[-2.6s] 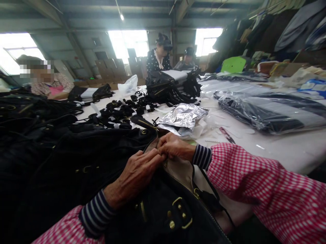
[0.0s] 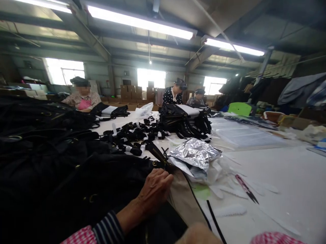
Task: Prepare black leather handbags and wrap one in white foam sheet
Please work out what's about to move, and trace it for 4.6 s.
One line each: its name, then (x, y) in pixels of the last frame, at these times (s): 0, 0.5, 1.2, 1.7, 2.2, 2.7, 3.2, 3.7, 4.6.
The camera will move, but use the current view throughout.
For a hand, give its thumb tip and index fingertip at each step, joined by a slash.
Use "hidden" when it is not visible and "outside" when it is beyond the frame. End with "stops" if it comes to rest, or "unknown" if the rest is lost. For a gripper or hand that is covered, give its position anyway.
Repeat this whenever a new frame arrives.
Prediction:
black leather handbag with gold buckles: (166, 220) (163, 197) (167, 239) (165, 231) (165, 231) (163, 232) (158, 210) (165, 213) (159, 216)
bundled black strap with white wrap: hidden hidden hidden hidden hidden hidden (136, 151) (155, 137) (158, 127)
left hand: (169, 184)/(169, 188) (170, 188)/(171, 188) (167, 180)/(167, 182) (167, 181)/(168, 185) (168, 180)/(168, 185) (167, 183)/(168, 186) (174, 188)/(174, 184) (170, 187)/(171, 186) (170, 185)/(170, 184)

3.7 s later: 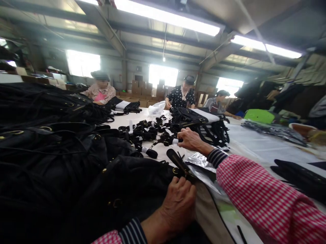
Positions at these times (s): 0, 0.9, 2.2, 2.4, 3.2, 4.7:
black leather handbag with gold buckles: (186, 229) (179, 231) outside outside outside outside
bundled black strap with white wrap: (174, 141) (179, 130) outside stops
right hand: (179, 144)/(177, 142) (177, 120)/(178, 120) (303, 204)/(302, 201) (277, 208)/(269, 197) outside (230, 203)/(230, 212)

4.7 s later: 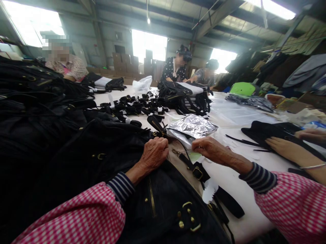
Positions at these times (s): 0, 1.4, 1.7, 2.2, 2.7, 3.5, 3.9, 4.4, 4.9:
black leather handbag with gold buckles: (163, 193) (163, 189) (163, 189) (163, 188) (164, 189) (162, 175) (162, 167) (165, 159) (167, 157)
right hand: (195, 149)/(195, 155) (178, 151)/(180, 155) (176, 150)/(178, 155) (177, 151)/(179, 155) (176, 150)/(178, 155) (173, 151)/(172, 154) (170, 152)/(169, 152) (167, 149)/(168, 152) (169, 148)/(171, 152)

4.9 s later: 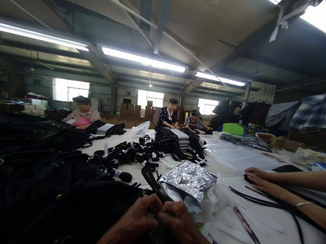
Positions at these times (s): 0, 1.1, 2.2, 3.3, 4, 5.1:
black leather handbag with gold buckles: (155, 236) outside outside outside outside outside
left hand: (156, 225)/(161, 216) (160, 213)/(158, 214) (169, 216)/(167, 220) (168, 228)/(173, 229) (168, 214)/(167, 218) (166, 204)/(165, 211)
right hand: (160, 218)/(163, 225) (178, 214)/(176, 221) outside (148, 166)/(149, 164) (164, 172)/(164, 171) (167, 198)/(167, 200)

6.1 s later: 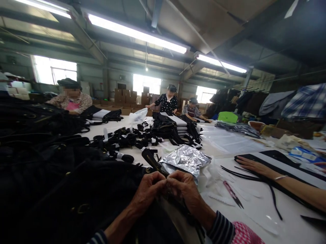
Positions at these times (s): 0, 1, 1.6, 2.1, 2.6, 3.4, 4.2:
black leather handbag with gold buckles: (158, 225) outside outside outside outside (159, 236) outside
bundled black strap with white wrap: (195, 220) (195, 220) (208, 234) (183, 195) hidden hidden hidden
left hand: (168, 180)/(167, 187) (166, 182)/(168, 181) (165, 227)/(169, 222) (157, 196)/(167, 209) (170, 191)/(176, 190) (158, 151)/(155, 156) (156, 153)/(154, 156)
right hand: (167, 179)/(168, 182) (169, 177)/(171, 181) (198, 224)/(187, 209) (184, 206)/(175, 196) (167, 227)/(164, 234) (165, 166)/(159, 159) (186, 191)/(184, 194)

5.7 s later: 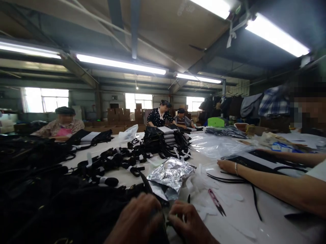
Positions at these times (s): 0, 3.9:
right hand: (170, 214)/(169, 221) (89, 197)/(96, 187)

